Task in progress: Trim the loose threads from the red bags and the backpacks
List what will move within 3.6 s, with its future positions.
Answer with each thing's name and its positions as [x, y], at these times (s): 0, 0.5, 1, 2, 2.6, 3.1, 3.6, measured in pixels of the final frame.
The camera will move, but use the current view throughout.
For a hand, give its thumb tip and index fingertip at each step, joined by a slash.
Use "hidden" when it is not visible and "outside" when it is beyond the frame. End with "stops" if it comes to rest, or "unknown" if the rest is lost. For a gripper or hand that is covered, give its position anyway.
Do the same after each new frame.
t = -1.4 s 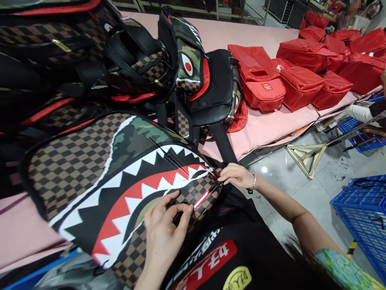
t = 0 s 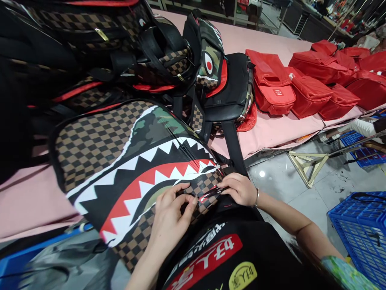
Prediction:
thread snips with red handle: [217, 191] [213, 213] [210, 214] [230, 176] [225, 175] [220, 182] [212, 188]
left hand: [196, 200]/[194, 204] [195, 201]/[194, 205] [195, 201]/[194, 205] [191, 214]/[192, 220] [184, 223]/[190, 212] [175, 216]/[178, 209] [165, 222]/[168, 213]
right hand: [222, 192]/[217, 189] [217, 213]/[213, 223] [214, 216]/[206, 224] [234, 180]/[235, 177] [227, 181]/[226, 177] [223, 184]/[222, 180] [212, 193]/[213, 188]

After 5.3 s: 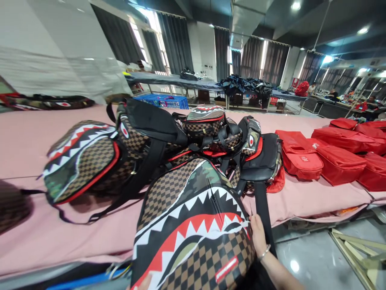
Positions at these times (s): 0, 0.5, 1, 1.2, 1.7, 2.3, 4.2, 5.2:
checkered shark-mouth backpack: [193, 230] [213, 224] [176, 246] [178, 245] [176, 236] [173, 237] [177, 235] [178, 232]
thread snips with red handle: hidden [195, 265] [200, 282] [205, 280] [211, 244] [180, 257] [178, 234] [182, 250]
right hand: [253, 215]/[250, 221] [206, 273]/[199, 253] [206, 289]/[196, 279] [212, 289]/[203, 285] [213, 253]/[210, 240] [183, 258]/[183, 255] [152, 253]/[179, 246] [185, 251]/[187, 251]

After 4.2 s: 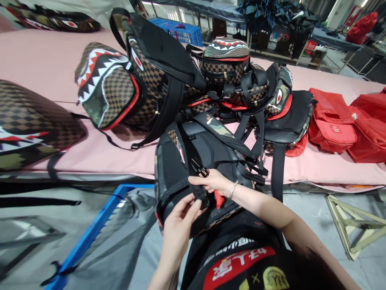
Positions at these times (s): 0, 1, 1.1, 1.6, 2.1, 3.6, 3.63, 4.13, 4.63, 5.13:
thread snips with red handle: [203, 172] [208, 186] [209, 187] [205, 190] [203, 187] [209, 188] [210, 186] [258, 138] [256, 138] [221, 176]
left hand: [196, 201]/[196, 194] [187, 204]/[187, 196] [189, 204]/[187, 196] [192, 203]/[191, 194] [196, 202]/[192, 195] [190, 208]/[184, 199] [185, 210]/[179, 201] unknown
right hand: [183, 182]/[204, 182] [211, 188]/[212, 187] [212, 189]/[211, 187] [207, 193]/[208, 190] [196, 192]/[191, 183] [208, 193]/[209, 189] [210, 188]/[212, 185] [253, 137]/[255, 144] [246, 148]/[250, 152] [222, 181]/[221, 175]

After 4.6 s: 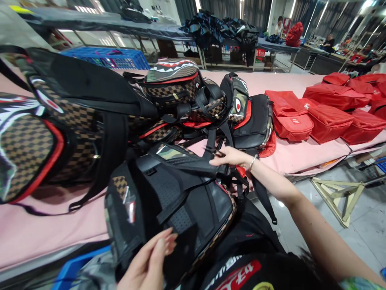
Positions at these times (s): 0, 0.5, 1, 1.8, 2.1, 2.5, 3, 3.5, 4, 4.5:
checkered shark-mouth backpack: [172, 211] [167, 211] [164, 213] [164, 214] [165, 214] [165, 215] [165, 215] [163, 216] [147, 243] [160, 231]
thread snips with red handle: [218, 154] [190, 205] [189, 217] [190, 214] [188, 217] [185, 219] [184, 219] [180, 221] [178, 208] [172, 217]
right hand: [210, 168]/[216, 169] [191, 211]/[190, 204] [193, 216]/[190, 212] [193, 214]/[192, 210] [191, 217]/[190, 213] [189, 219]/[187, 214] [187, 219]/[187, 215] [183, 217]/[185, 218] [177, 217]/[181, 212] [165, 227]/[181, 220]

